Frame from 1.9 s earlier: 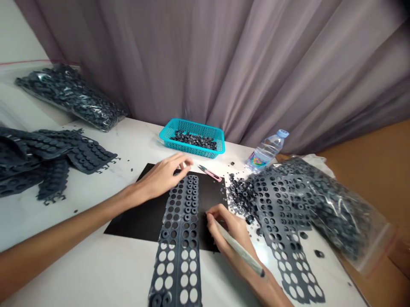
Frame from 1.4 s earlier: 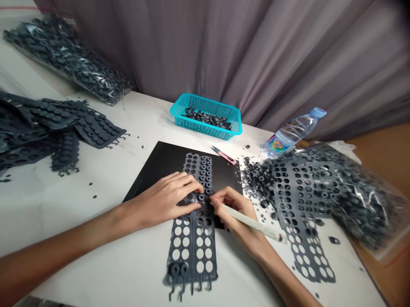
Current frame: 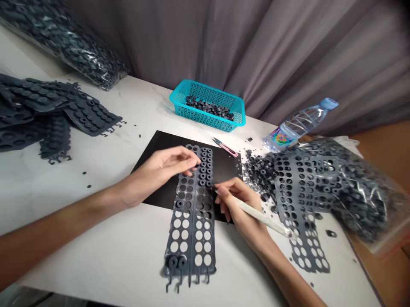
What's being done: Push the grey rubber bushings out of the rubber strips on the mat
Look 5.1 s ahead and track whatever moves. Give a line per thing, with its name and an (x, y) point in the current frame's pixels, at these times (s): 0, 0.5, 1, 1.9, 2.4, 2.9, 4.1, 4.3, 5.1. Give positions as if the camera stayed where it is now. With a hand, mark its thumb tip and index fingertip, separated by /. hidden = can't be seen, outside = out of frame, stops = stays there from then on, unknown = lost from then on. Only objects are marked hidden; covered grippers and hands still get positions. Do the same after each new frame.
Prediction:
grey rubber bushing: (197, 165) (205, 187) (206, 189) hidden hidden hidden hidden hidden hidden
grey rubber bushing: (209, 183) (209, 183) (209, 183) (209, 183) (209, 183) (210, 188) (210, 186) (211, 187) (214, 193)
left hand: (198, 159)/(199, 162) (205, 179)/(213, 185) (207, 179)/(216, 184) (226, 138)/(234, 134) (209, 203)/(211, 182) (208, 203)/(212, 189) (213, 178)/(219, 185) (213, 178)/(220, 186) (215, 182)/(222, 190)
right hand: (219, 186)/(219, 193) (224, 185)/(223, 192) (223, 186)/(222, 193) (226, 187)/(223, 194) (222, 192)/(221, 194) (220, 194)/(220, 197) (228, 184)/(229, 193) stops

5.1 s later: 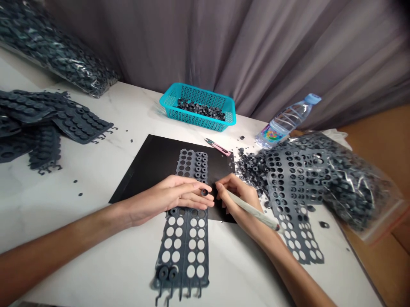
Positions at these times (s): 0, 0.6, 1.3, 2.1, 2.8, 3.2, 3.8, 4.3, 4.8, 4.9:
white pen-shaped craft knife: (247, 208) (246, 207) (240, 208) (237, 209) (237, 210) (235, 215) (243, 207) stops
grey rubber bushing: (204, 193) (210, 111) hidden hidden hidden hidden hidden hidden hidden hidden
grey rubber bushing: (197, 185) (197, 185) (197, 185) (197, 185) (196, 188) (190, 163) (195, 188) stops
left hand: (205, 182)/(213, 190) (211, 111)/(215, 113) (195, 200)/(199, 189) (195, 194)/(199, 190) (196, 193)/(201, 189) (190, 165)/(193, 167) (198, 177)/(207, 185) (201, 184)/(209, 189) (200, 180)/(207, 188) (199, 179)/(207, 187)
right hand: (218, 184)/(220, 191) (218, 183)/(218, 190) (209, 192)/(208, 196) (209, 194)/(207, 197) (207, 194)/(207, 200) (205, 197)/(209, 203) (211, 184)/(211, 192) stops

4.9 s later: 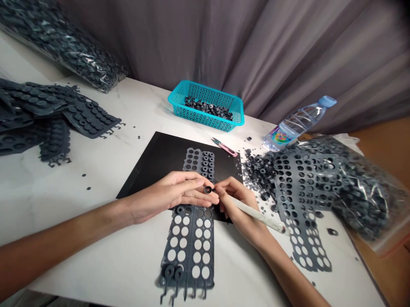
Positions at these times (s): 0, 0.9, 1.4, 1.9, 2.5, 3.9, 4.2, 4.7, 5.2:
white pen-shaped craft knife: (250, 211) (250, 211) (252, 212) (253, 208) (249, 207) (259, 204) stops
grey rubber bushing: (208, 189) (208, 172) hidden hidden hidden hidden hidden hidden hidden
left hand: (208, 179)/(215, 188) (208, 162)/(214, 168) (221, 118)/(228, 117) (209, 195)/(214, 181) (207, 197)/(214, 184) (215, 179)/(222, 182) (216, 182)/(225, 184) (216, 182)/(223, 186) (215, 179)/(219, 185)
right hand: (217, 186)/(217, 195) (219, 186)/(217, 194) (223, 184)/(218, 191) (222, 188)/(221, 189) (219, 192)/(219, 194) (230, 178)/(230, 182) (229, 180)/(228, 185) stops

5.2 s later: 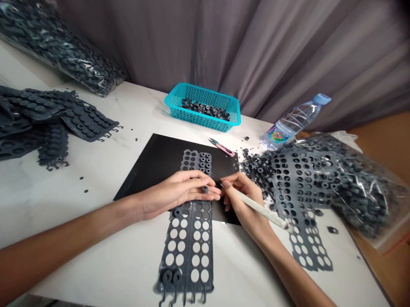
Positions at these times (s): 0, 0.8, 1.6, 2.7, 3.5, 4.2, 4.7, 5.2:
grey rubber bushing: (206, 189) hidden (195, 184) (194, 178) (197, 181) (202, 184) (205, 185) hidden
left hand: (211, 179)/(216, 185) (209, 180)/(215, 183) (201, 178)/(215, 188) (202, 174)/(196, 188) (204, 166)/(216, 189) (204, 179)/(219, 179) (205, 179)/(219, 183) (218, 179)/(211, 181)

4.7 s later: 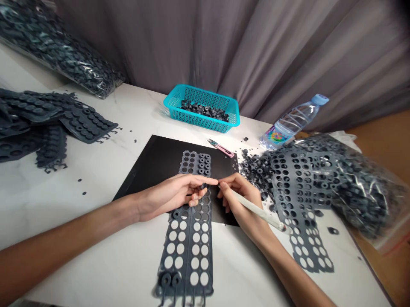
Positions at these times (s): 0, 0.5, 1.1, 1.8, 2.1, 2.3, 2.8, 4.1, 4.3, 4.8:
white pen-shaped craft knife: (252, 207) (248, 205) (250, 205) (242, 210) (241, 210) (241, 209) (239, 210) (251, 210) (251, 205) (249, 203)
grey rubber bushing: hidden hidden (199, 185) (199, 185) (199, 185) (198, 186) (200, 189) (204, 187) (204, 186) (208, 164)
left hand: (204, 180)/(218, 184) (216, 180)/(210, 182) (213, 119)/(222, 116) (201, 203)/(200, 188) (200, 202)/(200, 187) (200, 203)/(200, 187) (197, 192)/(202, 186) (203, 181)/(211, 185) (203, 181)/(211, 184) (207, 160)/(214, 160)
right hand: (221, 182)/(221, 188) (223, 181)/(220, 187) (224, 180)/(221, 189) (210, 190)/(211, 194) (209, 194)/(210, 195) (209, 193)/(209, 196) (207, 194)/(210, 198) (220, 185)/(218, 183) (222, 182)/(218, 184) (223, 180)/(220, 182)

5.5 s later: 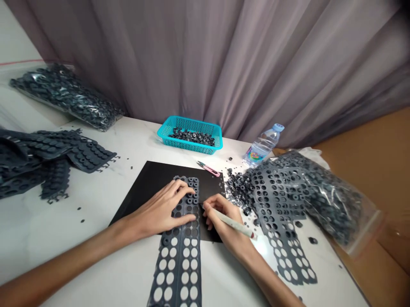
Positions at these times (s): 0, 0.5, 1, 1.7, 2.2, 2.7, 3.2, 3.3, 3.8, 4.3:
white pen-shaped craft knife: (229, 222) (230, 219) (229, 223) (230, 225) (229, 232) (232, 218) (233, 219) (232, 220) (230, 221) (223, 222)
grey rubber bushing: (195, 201) (195, 201) (195, 201) (190, 208) (182, 178) (183, 206) (185, 206) (189, 194) hidden hidden
left hand: (193, 213)/(195, 195) (189, 232)/(191, 204) (193, 214)/(197, 203) (193, 215)/(195, 206) (184, 179)/(186, 180) (189, 201)/(196, 204) (189, 198)/(199, 202) (192, 182)/(199, 186) (189, 161)/(193, 159) (185, 216)/(191, 205)
right hand: (206, 203)/(206, 209) (204, 205)/(205, 211) (203, 209)/(204, 214) (202, 211)/(203, 215) (201, 215)/(205, 222) (208, 199)/(210, 205) (207, 202)/(209, 208) (207, 202)/(209, 208) (206, 203)/(207, 209) (196, 208)/(198, 214)

